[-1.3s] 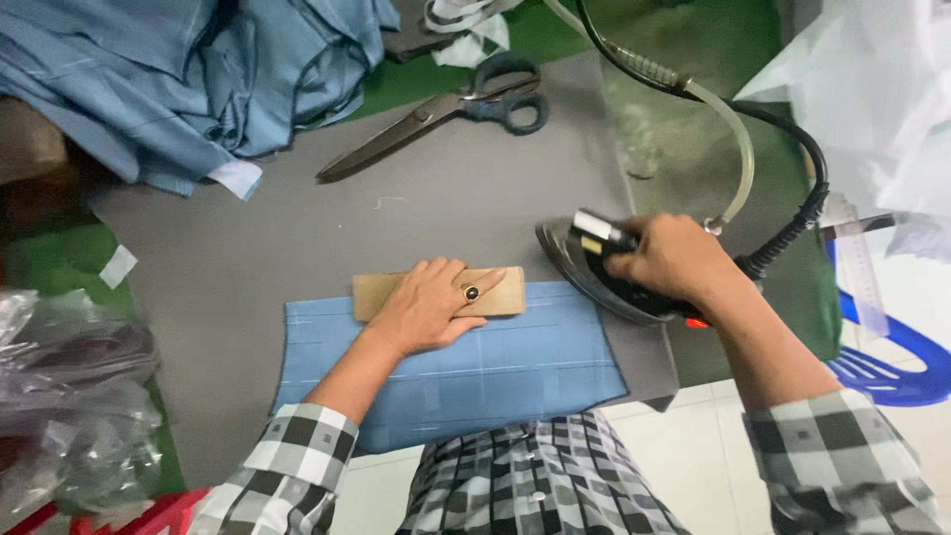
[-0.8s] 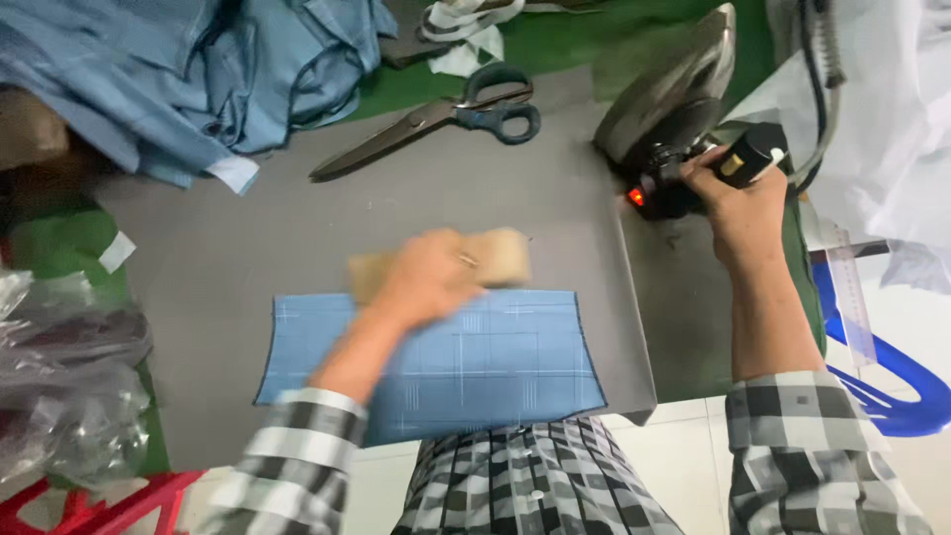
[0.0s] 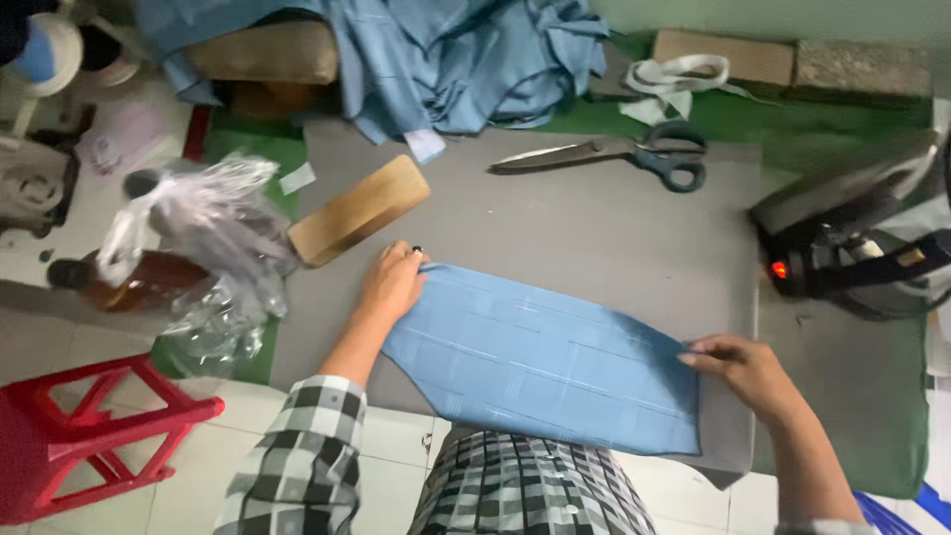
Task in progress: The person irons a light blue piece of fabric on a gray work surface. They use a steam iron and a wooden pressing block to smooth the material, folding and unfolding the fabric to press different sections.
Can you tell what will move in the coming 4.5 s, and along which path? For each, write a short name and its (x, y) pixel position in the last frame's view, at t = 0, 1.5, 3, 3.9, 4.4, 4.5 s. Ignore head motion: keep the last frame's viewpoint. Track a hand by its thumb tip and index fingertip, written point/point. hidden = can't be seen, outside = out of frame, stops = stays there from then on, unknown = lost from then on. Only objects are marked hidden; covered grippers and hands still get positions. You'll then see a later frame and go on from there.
light blue checked fabric piece: (542, 361) (523, 310) (271, 44) stops
light blue fabric piece with dark edging: hidden hidden (544, 27) (580, 298) (617, 352) (705, 433)
left hand: (425, 276)/(426, 264) (499, 326)/(522, 304) (477, 172)/(477, 186) (451, 355)/(456, 341) (595, 319)/(665, 314) (579, 330)/(600, 330)
right hand: (684, 360)/(689, 358) (582, 345)/(567, 340) (588, 33)/(594, 46) (705, 376)/(705, 390) (743, 465)/(744, 449) (817, 496)/(828, 473)

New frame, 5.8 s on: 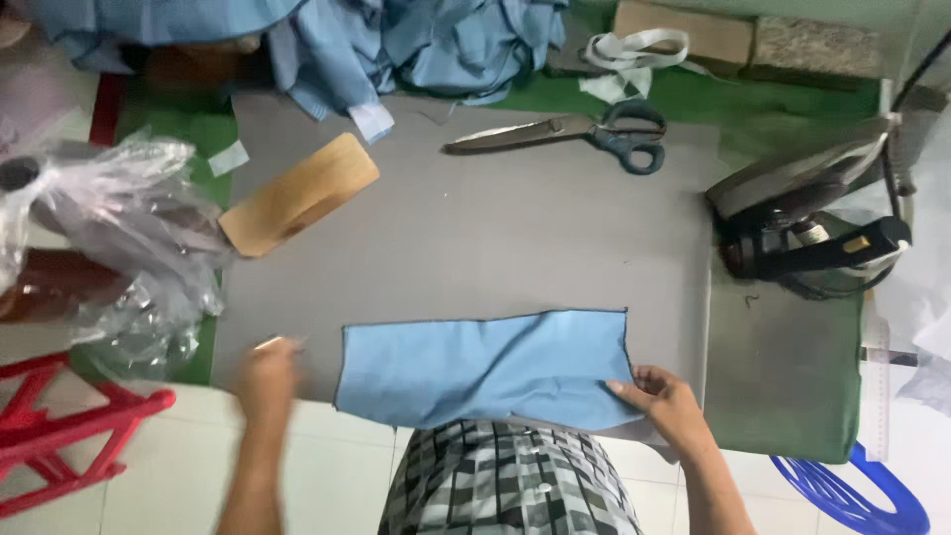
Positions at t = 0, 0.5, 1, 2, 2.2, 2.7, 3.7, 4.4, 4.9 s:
steam iron: (802, 211) (802, 211) (802, 211) (802, 211) (802, 211) (801, 210) (342, 293) (456, 382) (530, 263)
light blue fabric piece with dark edging: (487, 369) (497, 373) (495, 354) (504, 282) (498, 275) stops
left hand: (310, 344)/(302, 369) (381, 346)/(365, 328) (348, 290)/(342, 275) (459, 362)/(446, 347) (437, 303)/(413, 258) (509, 361)/(493, 306) (325, 352)/(289, 336) (408, 288)/(383, 246) (408, 275)/(386, 231)
right hand: (612, 386)/(632, 385) (616, 349)/(631, 353) (670, 316)/(677, 317) (655, 331)/(690, 338) (564, 326)/(594, 285) (794, 229)/(819, 239) (296, 271)/(340, 274) (455, 422)/(495, 393) (512, 238)/(558, 248)

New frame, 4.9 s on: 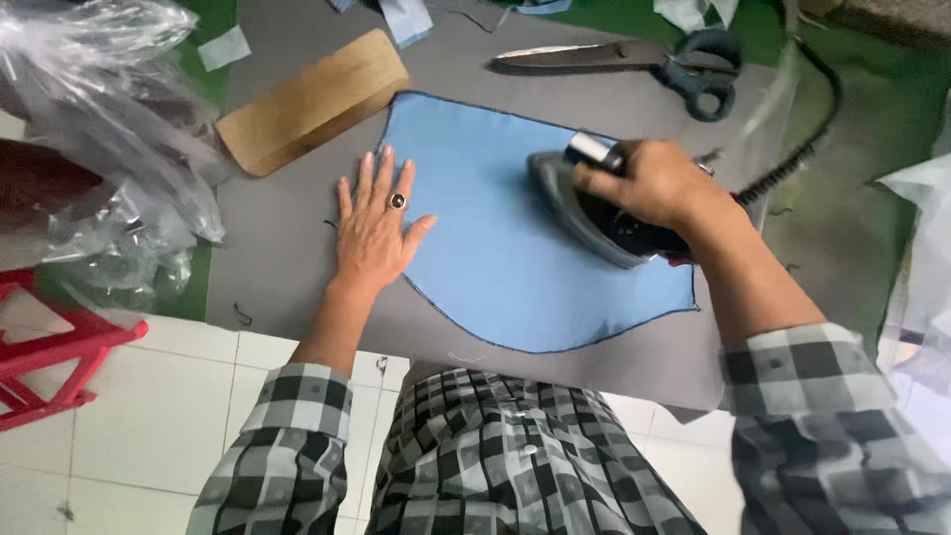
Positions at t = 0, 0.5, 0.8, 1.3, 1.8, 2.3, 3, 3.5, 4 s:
steam iron: (609, 208) (593, 337) (505, 288) (367, 243) (585, 272) (733, 263) (519, 322) (386, 242) (546, 269)
left hand: (432, 214)/(407, 160) (424, 219)/(398, 166) (372, 219)/(344, 179) (309, 276)/(285, 229) (492, 293)/(481, 241) (519, 362)/(512, 301) (414, 289)/(391, 241) (316, 251)/(286, 214) (452, 257)/(424, 201)
right hand: (566, 179)/(610, 195) (562, 384)/(589, 363) (457, 264)/(499, 275) (291, 199)/(346, 205) (579, 213)/(608, 243) (730, 205)/(737, 261) (469, 359)/(504, 330) (309, 227)/(362, 222) (511, 233)/(555, 251)

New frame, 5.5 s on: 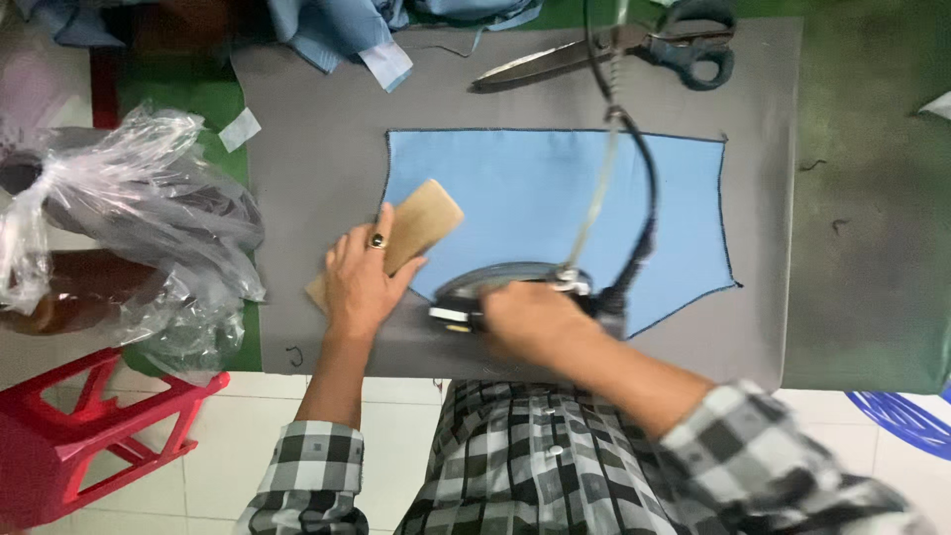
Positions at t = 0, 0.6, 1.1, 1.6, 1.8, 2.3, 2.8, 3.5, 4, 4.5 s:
steam iron: (513, 302) (660, 319) (823, 264) (914, 162) (915, 165) (915, 165) (915, 165) (915, 165) (892, 155) (511, 371)
wooden pressing block: (386, 247) (453, 288) (582, 321) (463, 242) (292, 229) stops
light blue fabric piece with dark edging: (553, 230) (553, 230) (553, 230) (553, 230) (553, 230) (543, 238) (552, 253) (548, 308) stops
left hand: (423, 266)/(391, 209) (477, 313)/(466, 248) (613, 352)/(618, 302) (498, 254)/(468, 213) (331, 213)/(265, 193) (482, 352)/(491, 344) (466, 363)/(472, 358) (469, 296)/(444, 250) (425, 318)/(395, 279) (388, 326)/(356, 293)
right hand: (496, 341)/(507, 331) (658, 352)/(658, 346) (824, 256)/(844, 250) (914, 177)/(935, 191) (840, 245)/(875, 249) (705, 272)/(745, 268) (727, 298)/(733, 300) (627, 307)/(657, 250) (900, 172)/(921, 164) (465, 418)/(505, 382)

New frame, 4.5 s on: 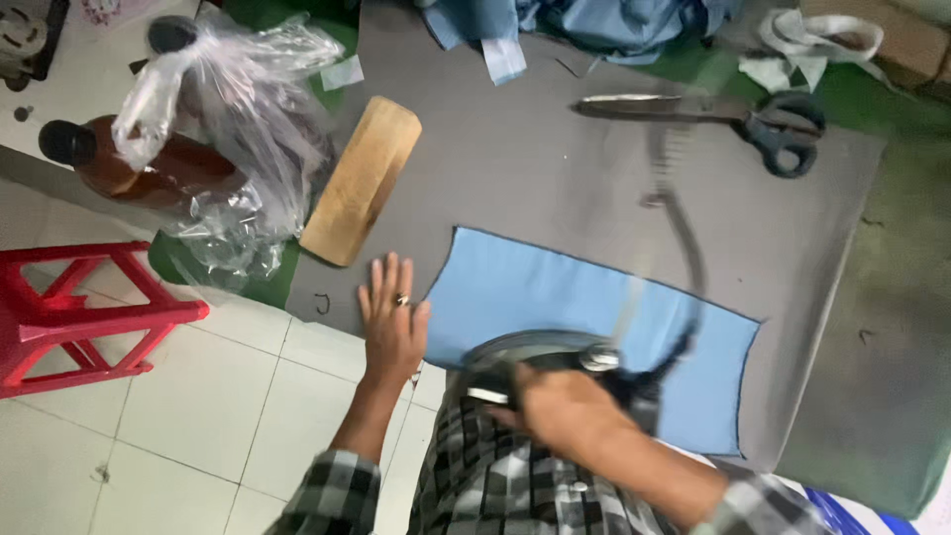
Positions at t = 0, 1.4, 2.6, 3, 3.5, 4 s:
steam iron: (550, 379) (637, 325) (726, 331) (503, 356) (517, 253) (732, 344)
left hand: (429, 302)/(409, 261) (505, 281)/(484, 231) (467, 323)/(428, 282) (397, 336)/(358, 308) (461, 349)/(425, 306) (524, 311)/(500, 262)
right hand: (492, 411)/(534, 388) (615, 284)/(651, 310) (684, 358)/(714, 331) (445, 399)/(479, 378) (456, 235)/(499, 231) (716, 330)/(747, 325)

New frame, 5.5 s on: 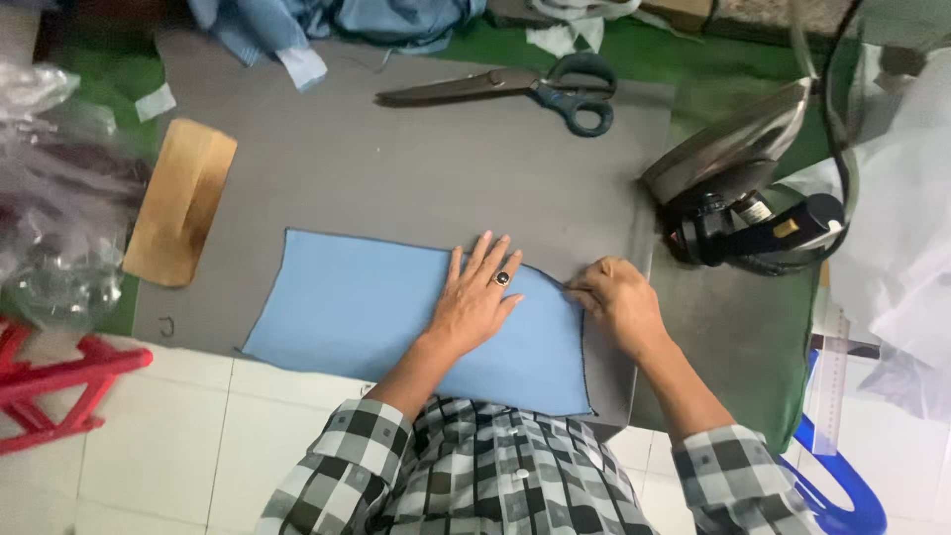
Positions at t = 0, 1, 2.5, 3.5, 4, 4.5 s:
steam iron: (736, 186) (736, 186) (631, 336) (542, 291) (500, 281) (487, 275)
left hand: (519, 297)/(518, 257) (550, 356)/(532, 305) (563, 352)/(547, 303) (436, 320)/(404, 271) (427, 316)/(388, 275) (389, 307)/(351, 264)
right hand: (572, 297)/(576, 289) (572, 345)/(566, 317) (635, 348)/(663, 338) (542, 307)/(555, 285) (492, 294)/(507, 274) (476, 291)/(495, 268)

